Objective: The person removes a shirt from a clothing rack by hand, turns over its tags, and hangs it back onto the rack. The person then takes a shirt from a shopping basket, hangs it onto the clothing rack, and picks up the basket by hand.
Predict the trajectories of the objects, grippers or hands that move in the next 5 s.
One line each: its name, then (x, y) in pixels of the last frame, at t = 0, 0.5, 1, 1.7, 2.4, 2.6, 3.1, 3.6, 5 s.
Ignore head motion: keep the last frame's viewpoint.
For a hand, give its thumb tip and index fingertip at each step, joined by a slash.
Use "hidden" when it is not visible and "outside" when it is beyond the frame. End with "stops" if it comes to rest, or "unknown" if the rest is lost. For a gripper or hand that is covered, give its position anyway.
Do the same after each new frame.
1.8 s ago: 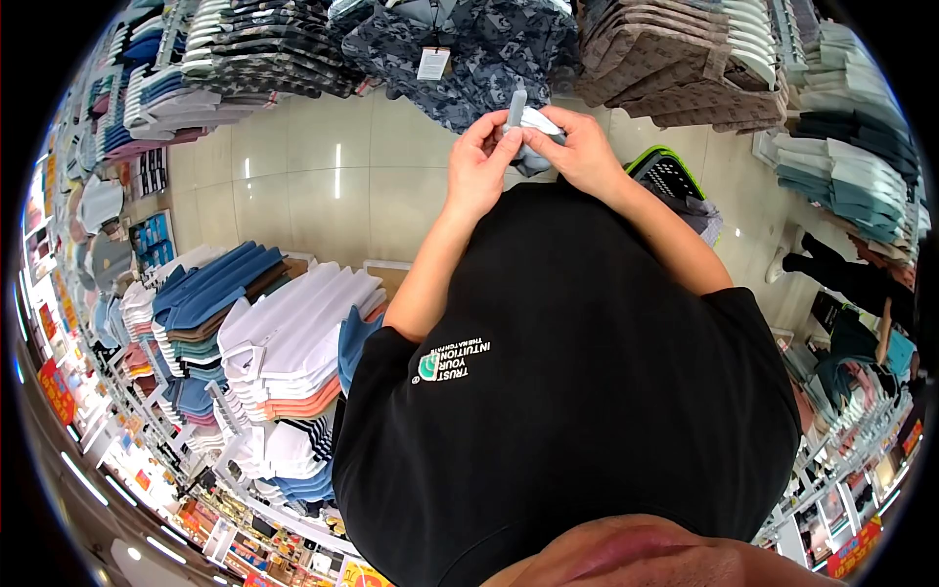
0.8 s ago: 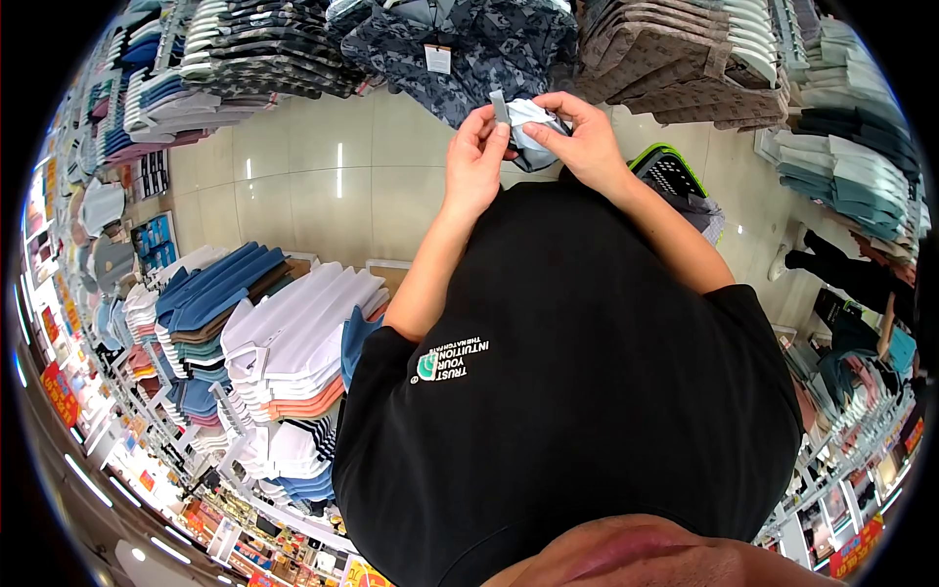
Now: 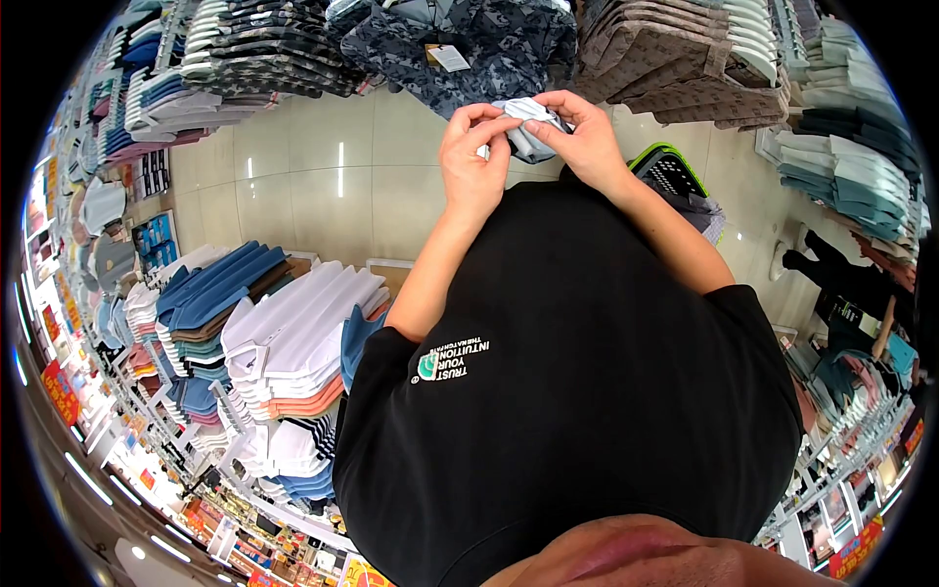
left hand: (505, 134)/(515, 117) (515, 132)/(502, 119) (500, 130)/(500, 112) (503, 140)/(518, 129) (517, 142)/(513, 123) (519, 146)/(515, 124) (515, 148)/(515, 129) (520, 147)/(516, 130) (503, 137)/(512, 122)
right hand: (529, 126)/(530, 106) (531, 125)/(531, 104) (524, 161)/(508, 133) (531, 135)/(519, 119) (528, 132)/(526, 125) (529, 135)/(526, 130) (530, 137)/(529, 141) (532, 130)/(529, 139) (523, 135)/(519, 125)

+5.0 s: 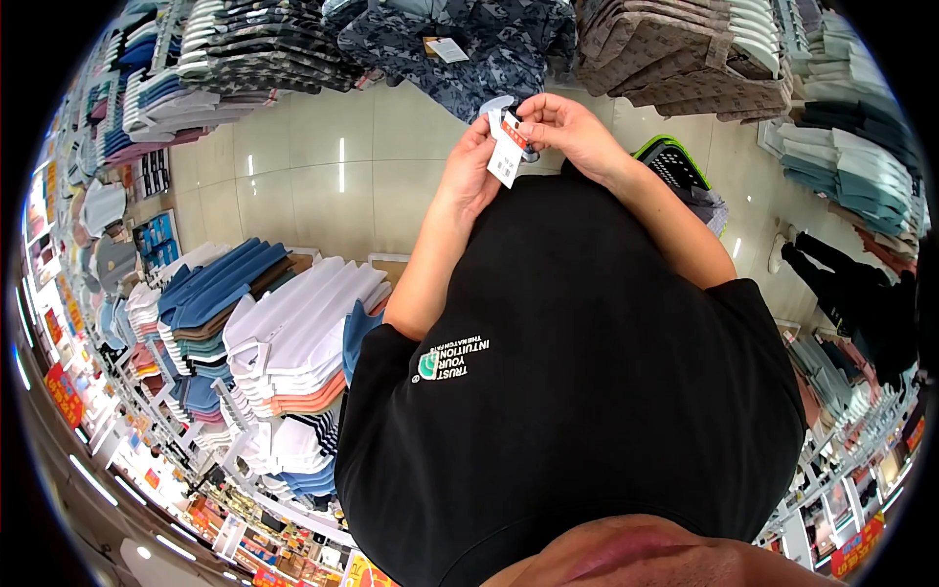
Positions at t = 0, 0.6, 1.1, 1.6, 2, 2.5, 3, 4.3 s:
white and red price tag: (508, 151) (527, 149) (521, 156) (525, 147) (531, 146) (532, 149) (531, 148) (540, 144)
left hand: (503, 128)/(512, 114) (521, 139)/(518, 117) (513, 139)/(517, 120) (502, 121)/(522, 117) (518, 125)/(525, 118) (515, 123)/(527, 120) (505, 122)/(521, 119) (499, 118)/(511, 116)
right hand: (523, 127)/(519, 117) (533, 125)/(527, 116) (531, 127)/(527, 117) (536, 113)/(537, 105) (539, 110)/(539, 103) (536, 112)/(538, 103) (538, 108)/(536, 101) (533, 113)/(530, 110)

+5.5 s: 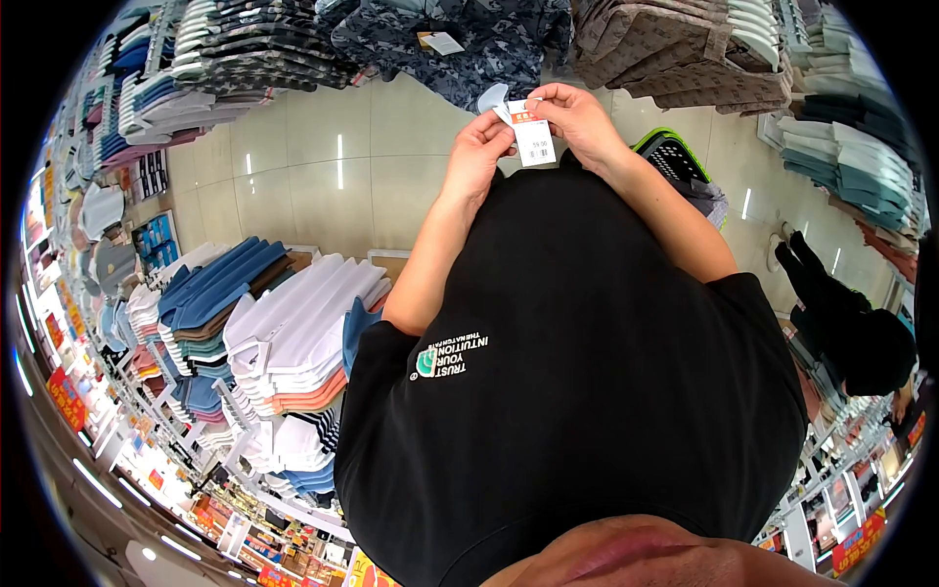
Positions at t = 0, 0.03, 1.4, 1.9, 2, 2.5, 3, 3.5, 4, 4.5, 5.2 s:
left hand: (513, 128)/(518, 112) (513, 128)/(518, 112) (511, 125)/(514, 109) (507, 120)/(515, 110) (505, 118)/(515, 110) (505, 118)/(511, 109) (505, 118)/(512, 111) (498, 116)/(506, 107) (497, 117)/(504, 106) (500, 116)/(506, 106) (512, 125)/(515, 111)

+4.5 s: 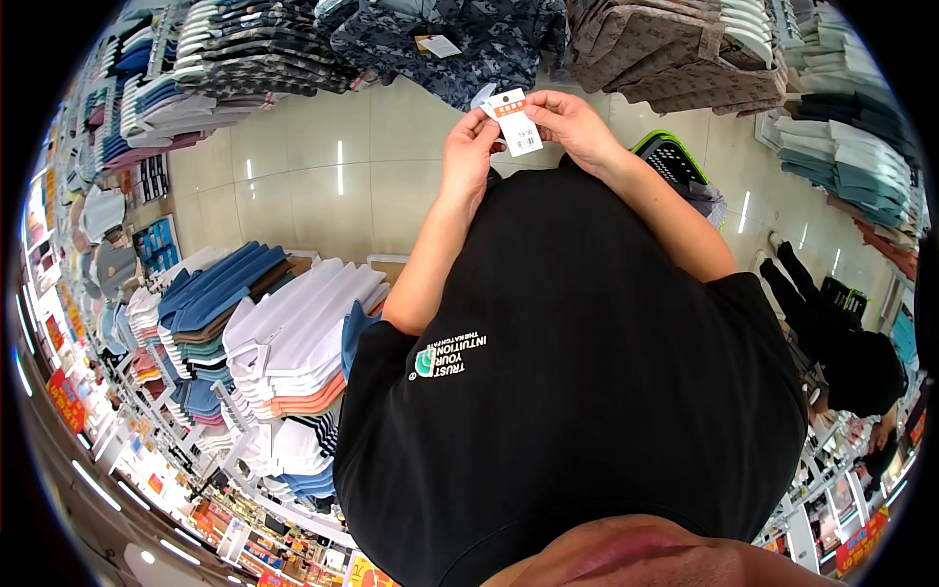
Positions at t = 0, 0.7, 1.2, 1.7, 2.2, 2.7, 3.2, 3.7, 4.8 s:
dark blue camouflage shirt: (468, 54) (470, 57) (469, 60) (469, 60) (464, 58) (467, 58) (466, 56) (460, 54) (392, 34)
white and red price tag: (516, 123) (530, 128) (538, 134) (538, 135) (535, 130) (535, 128) (505, 109) (513, 108) hidden
bunch of white, gold and black hang tags: (437, 45) (437, 45) (437, 45) (437, 45) (437, 45) (437, 45) (437, 45) (437, 45) (410, 42)
left hand: (496, 117)/(502, 108) (508, 126)/(511, 112) (520, 136)/(521, 117) (502, 124)/(502, 110) (502, 126)/(502, 113) (508, 126)/(508, 116) (493, 115)/(479, 93) (499, 116)/(497, 101) (395, 158)/(403, 149)
right hand: (528, 107)/(517, 108) (526, 108)/(521, 110) (531, 112)/(527, 117) (529, 116)/(525, 118) (525, 110)/(524, 115) (528, 107)/(525, 112) (529, 113)/(512, 118) (514, 141)/(511, 143) (407, 42)/(425, 29)

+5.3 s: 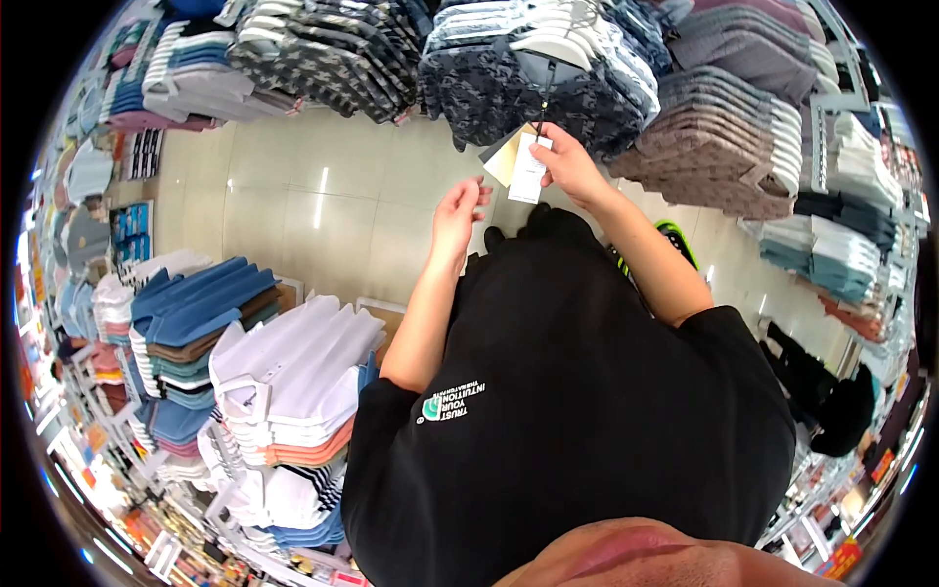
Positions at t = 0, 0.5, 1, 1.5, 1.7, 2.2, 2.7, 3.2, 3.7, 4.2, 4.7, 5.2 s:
bunch of white, gold and black hang tags: (521, 163) (586, 126) (651, 90) (653, 43) (651, 50) (656, 67) (667, 69) (660, 71) (664, 80) stops
left hand: (473, 185)/(483, 181) (544, 134)/(551, 132) (590, 116)/(589, 109) (580, 74)/(581, 70) (584, 80)/(582, 76) (590, 98)/(592, 104) (593, 104)/(598, 121) (588, 100)/(595, 109) (586, 102)/(592, 109) (576, 99)/(578, 98) (566, 89)/(580, 92) (581, 106)/(577, 90)
right hand: (531, 146)/(523, 137) (569, 115)/(557, 108) (615, 113)/(605, 92) (610, 88)/(603, 74) (613, 94)/(606, 78) (615, 107)/(614, 105) (624, 105)/(623, 105) (617, 107)/(613, 100) stops

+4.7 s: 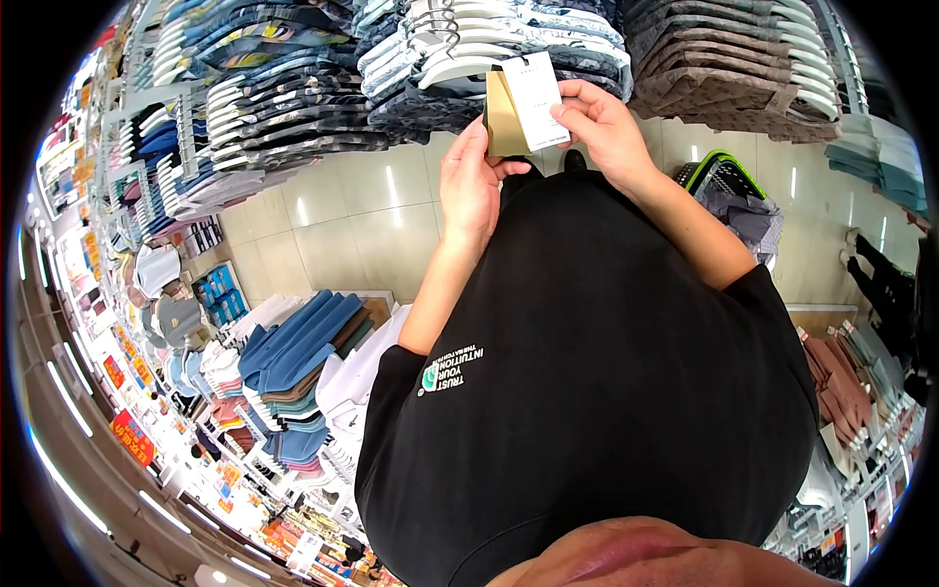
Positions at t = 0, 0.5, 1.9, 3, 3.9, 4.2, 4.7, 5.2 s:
bunch of white, gold and black hang tags: (527, 106) (535, 111) (534, 121) (526, 128) (519, 133) (519, 131) (513, 130) hidden
left hand: (474, 126)/(500, 111) (500, 135)/(496, 110) (527, 147)/(490, 102) (506, 139)/(514, 128) (498, 143)/(506, 135) (500, 142)/(506, 134) (494, 147)/(496, 133) (475, 168)/(470, 150)
right hand: (556, 107)/(543, 96) (553, 111)/(541, 95) (545, 117)/(537, 100) (552, 103)/(526, 97) (557, 100)/(528, 98) (552, 105)/(524, 101) (542, 114)/(527, 103) (546, 101)/(540, 76)

